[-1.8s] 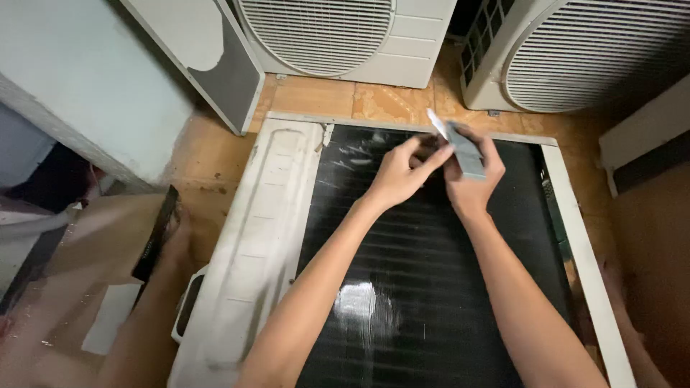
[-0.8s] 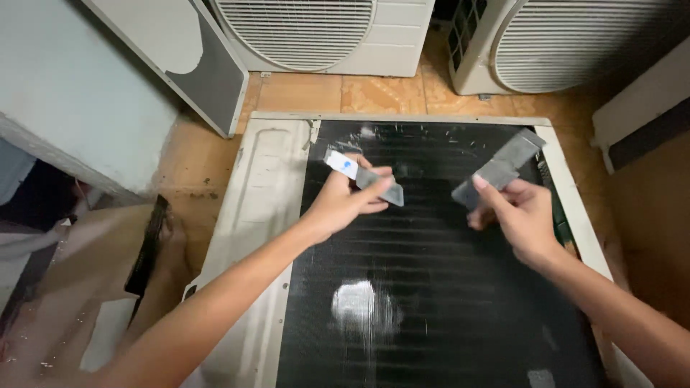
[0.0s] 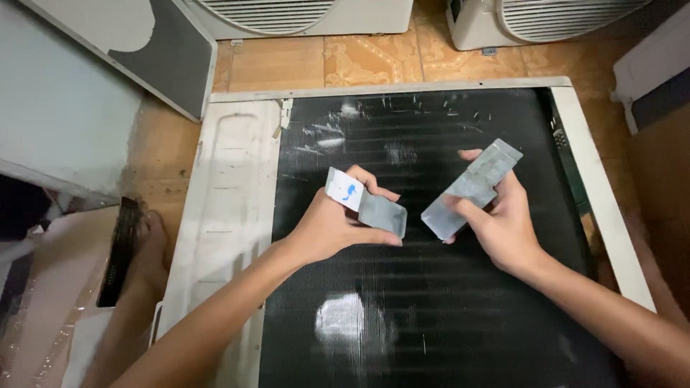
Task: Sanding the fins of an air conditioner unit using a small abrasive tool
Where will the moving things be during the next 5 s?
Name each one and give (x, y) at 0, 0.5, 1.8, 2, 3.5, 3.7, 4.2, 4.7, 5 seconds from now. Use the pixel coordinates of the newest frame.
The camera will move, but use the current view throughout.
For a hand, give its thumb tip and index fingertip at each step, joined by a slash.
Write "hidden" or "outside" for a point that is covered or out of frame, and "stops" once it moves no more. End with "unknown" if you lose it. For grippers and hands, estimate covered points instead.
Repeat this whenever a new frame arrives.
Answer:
metal strip with white and blue label: (365, 205) (368, 206) (371, 210) (371, 205) (367, 213) (364, 209) (361, 213) (362, 231) (361, 231)
plain gray metal strip: (472, 190) (459, 188) (458, 208) (457, 200) outside outside (462, 100) (484, 240) (488, 234)
left hand: (398, 242)/(373, 196) (403, 242)/(374, 200) (397, 240)/(384, 195) (397, 238)/(383, 191) (388, 247)/(379, 203) (388, 244)/(379, 202) (386, 247)/(382, 213) (389, 267)/(389, 235) (388, 267)/(387, 209)
right hand: (449, 200)/(463, 157) (434, 210)/(456, 169) (436, 217)/(441, 197) (433, 208)/(439, 191) outside outside (468, 75)/(495, 76) (496, 235)/(522, 250) (483, 252)/(501, 245)

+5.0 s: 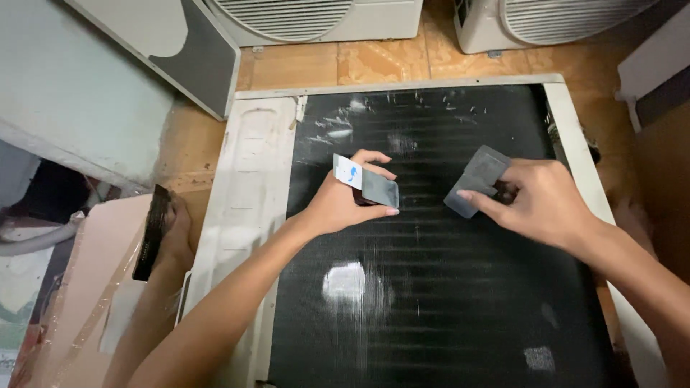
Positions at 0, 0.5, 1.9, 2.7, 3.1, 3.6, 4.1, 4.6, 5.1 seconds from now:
metal strip with white and blue label: (365, 182) (367, 190) (373, 189) (373, 186) (374, 185) (389, 183) (395, 183) stops
plain gray metal strip: (478, 182) (470, 177) (445, 189) stops
left hand: (390, 214)/(388, 161) (391, 214)/(388, 165) (393, 218)/(381, 135) (393, 217)/(382, 136) (390, 216)/(390, 151) (400, 216)/(398, 166) (397, 214)/(392, 177) stops
right hand: (474, 197)/(489, 192) (450, 192)/(455, 165) (428, 219)/(435, 183) (421, 212)/(424, 183) (427, 199)/(424, 185) (428, 199)/(426, 190) (425, 195)/(423, 194) stops

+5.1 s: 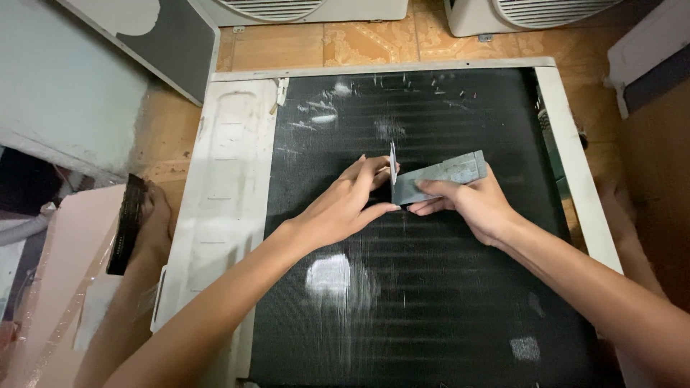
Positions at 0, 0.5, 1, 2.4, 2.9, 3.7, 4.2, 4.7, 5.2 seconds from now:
metal strip with white and blue label: (392, 172) (395, 172) (383, 167) (385, 167) (391, 169) (395, 157) (348, 159) (315, 167) (317, 170)
plain gray metal strip: (440, 178) (441, 178) (444, 177) (441, 176) (441, 176) (473, 159) (483, 163) (484, 170) (474, 171)
left hand: (395, 204)/(387, 164) (396, 204)/(386, 163) (393, 202)/(387, 157) (391, 201)/(388, 161) (399, 202)/(392, 161) (398, 199)/(390, 156) (375, 193)/(366, 151) (347, 196)/(336, 155) (352, 197)/(342, 153)
right hand: (419, 183)/(418, 184) (422, 184)/(421, 184) (427, 180)/(425, 183) (426, 180)/(424, 183) (426, 182)/(422, 182) (453, 157)/(454, 159) (464, 165)/(457, 158) (459, 174)/(458, 147) (432, 190)/(443, 155)

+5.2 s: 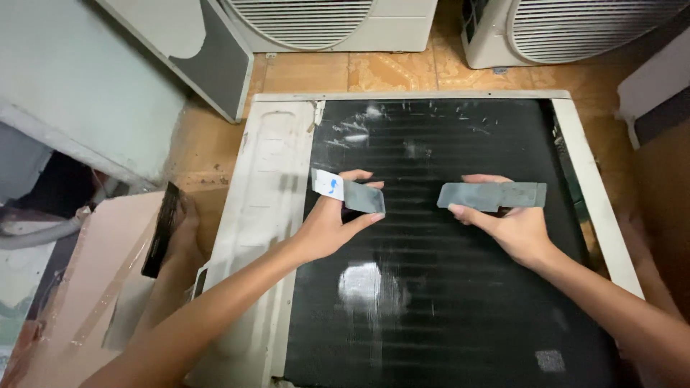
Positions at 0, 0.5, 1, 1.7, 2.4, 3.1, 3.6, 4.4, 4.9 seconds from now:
metal strip with white and blue label: (348, 192) (369, 162) (371, 167) (374, 164) (386, 162) (396, 161) stops
plain gray metal strip: (492, 196) (480, 189) (454, 171) (447, 167) (439, 172) stops
left hand: (380, 217)/(370, 177) (387, 189)/(376, 129) (391, 194)/(378, 125) (390, 193)/(369, 126) (392, 194)/(385, 135) (392, 196)/(391, 155) stops
right hand: (452, 213)/(462, 181) (446, 219)/(454, 180) (427, 201)/(426, 166) (425, 192)/(425, 159) (420, 200)/(418, 165) (412, 196)/(411, 168) (414, 181)/(406, 166) stops

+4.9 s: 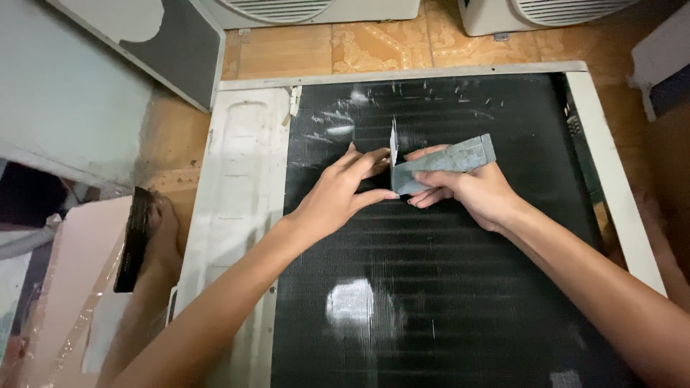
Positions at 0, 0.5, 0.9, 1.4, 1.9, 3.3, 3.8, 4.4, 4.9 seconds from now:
plain gray metal strip: (443, 164) (459, 157) (451, 162) (445, 163) (443, 163) stops
right hand: (420, 175)/(411, 157) (435, 167)/(427, 148) (426, 174)/(420, 152) (419, 175)/(413, 157) stops

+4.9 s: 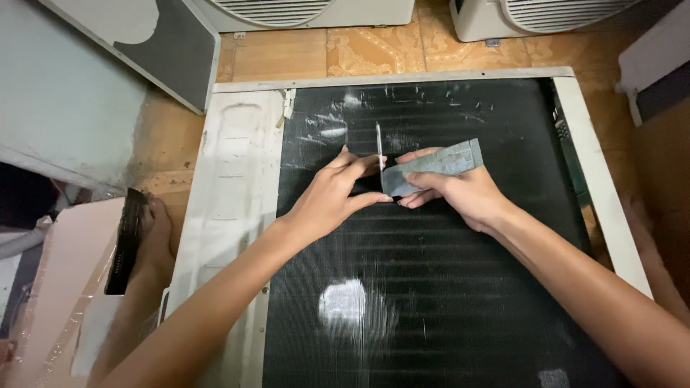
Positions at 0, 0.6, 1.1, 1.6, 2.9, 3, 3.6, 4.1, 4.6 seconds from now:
plain gray metal strip: (432, 168) (446, 161) (437, 165) (433, 166) (435, 166) (435, 166) (432, 167) (447, 155) (449, 157)
left hand: (384, 198)/(379, 158) (385, 197)/(380, 158) (384, 197)/(381, 158) (384, 197)/(380, 157) (386, 198)/(383, 153) (388, 198)/(383, 152) (387, 197)/(381, 153) (387, 196)/(382, 152) (390, 192)/(381, 131)
right hand: (409, 177)/(403, 159) (423, 170)/(416, 151) (413, 202)/(410, 159) (410, 202)/(407, 164) (408, 176)/(405, 163) (408, 175)/(405, 163) (406, 174)/(401, 160) (422, 160)/(415, 146) (421, 157)/(419, 144)

